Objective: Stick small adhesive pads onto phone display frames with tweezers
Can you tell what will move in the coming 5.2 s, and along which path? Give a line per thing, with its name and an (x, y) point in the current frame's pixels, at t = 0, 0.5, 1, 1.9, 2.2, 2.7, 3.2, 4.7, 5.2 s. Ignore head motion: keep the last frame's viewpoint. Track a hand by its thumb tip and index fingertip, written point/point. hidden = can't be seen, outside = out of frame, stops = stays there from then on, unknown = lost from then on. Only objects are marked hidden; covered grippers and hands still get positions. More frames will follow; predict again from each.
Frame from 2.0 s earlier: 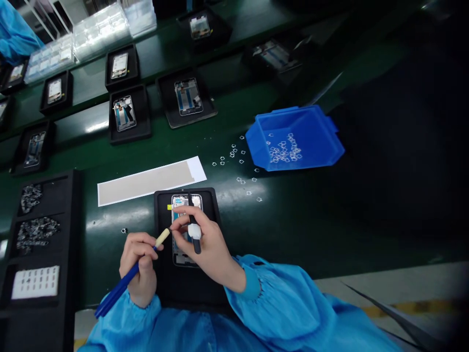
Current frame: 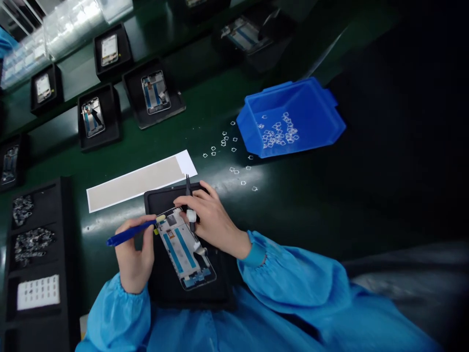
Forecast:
blue pressing tool with cream tip: (136, 231) (152, 224) (159, 227) (158, 225) (156, 223) (174, 238) (156, 228) (155, 224) (171, 248)
left hand: (152, 227)/(139, 222) (166, 219)/(165, 213) (171, 221)/(172, 216) (169, 219)/(171, 214) (169, 218)/(169, 213) (173, 226)/(180, 217) (169, 221)/(173, 219) (167, 219)/(170, 215) (172, 229)/(177, 225)

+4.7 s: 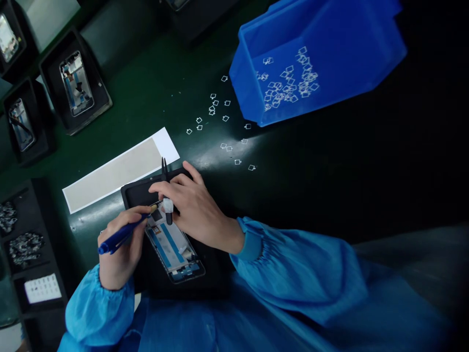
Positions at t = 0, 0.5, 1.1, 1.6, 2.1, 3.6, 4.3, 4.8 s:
blue pressing tool with cream tip: (126, 231) (149, 253) (148, 248) (118, 227) (145, 236) (133, 234) (58, 184) (19, 157)
black tweezers with white wrap: (166, 195) (167, 194) (167, 195) (165, 195) (167, 195) (169, 197) (174, 194) (185, 198)
black tray with pale edge and phone frame: (75, 82) (75, 82) (75, 82) (75, 82) (75, 82) (75, 82) (16, 111) outside
left hand: (143, 220)/(142, 219) (151, 230)/(155, 225) (152, 228)/(157, 224) (136, 221)/(128, 219) (148, 224)/(154, 219) (125, 235)/(131, 228) unknown
right hand: (175, 201)/(151, 194) (168, 203)/(151, 195) (170, 202)/(151, 195) (172, 202)/(149, 193) (170, 202)/(151, 196) (166, 205)/(150, 199) (168, 198)/(148, 185) (169, 192)/(158, 187)

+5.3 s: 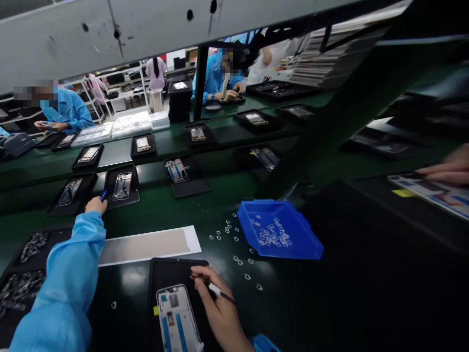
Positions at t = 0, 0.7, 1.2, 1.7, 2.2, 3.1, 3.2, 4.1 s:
blue pressing tool with cream tip: (127, 220) (179, 254) (186, 268) (183, 268) (170, 274) (176, 279) (177, 281) (126, 322)
black tweezers with white wrap: (213, 288) (214, 239) (210, 243) (227, 246) (203, 281) (202, 281) (202, 281) (234, 292)
black tray with pale edge and phone frame: (130, 190) (149, 191) stops
right hand: (199, 276)/(192, 274) (201, 237)/(207, 241) (197, 241)/(203, 244) (208, 239)/(214, 247) (184, 278)/(191, 287) (184, 279)/(191, 288) (185, 279)/(192, 289) (211, 278)/(212, 282)

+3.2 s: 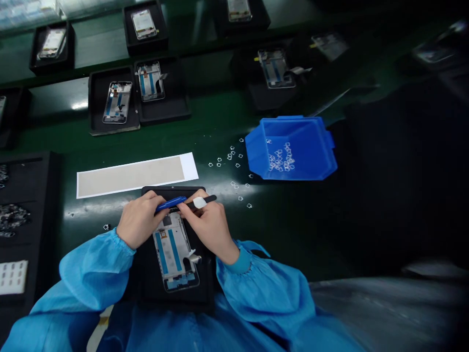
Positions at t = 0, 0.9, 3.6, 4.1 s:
blue pressing tool with cream tip: (169, 204) (120, 241) (91, 146) hidden
black tweezers with white wrap: (198, 202) (232, 209) (229, 150) (240, 282)
phone display frame with blue strips: (175, 249) (175, 249) (168, 113) (196, 258)
black foam tray: (177, 249) (177, 249) (145, 134) (180, 249)
left hand: (165, 207)/(163, 207) (132, 239)/(132, 224) (114, 173)/(112, 160) unknown
right hand: (179, 203)/(186, 210) (210, 199)/(208, 203) (206, 142)/(213, 118) (228, 276)/(224, 255)

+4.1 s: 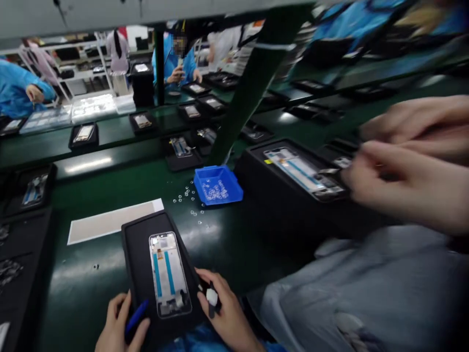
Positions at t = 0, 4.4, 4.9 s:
phone display frame with blue strips: (169, 274) (153, 257) (153, 257)
black foam tray: (163, 281) (137, 240) (137, 240)

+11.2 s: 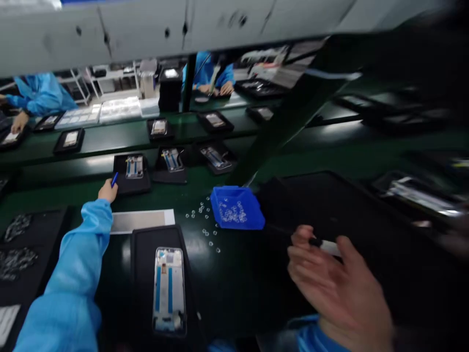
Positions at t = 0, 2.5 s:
blue pressing tool with cream tip: (114, 180) (356, 95)
black tray with phone frame: (133, 172) (460, 174)
left hand: (121, 184)/(116, 181) (360, 115)/(354, 94)

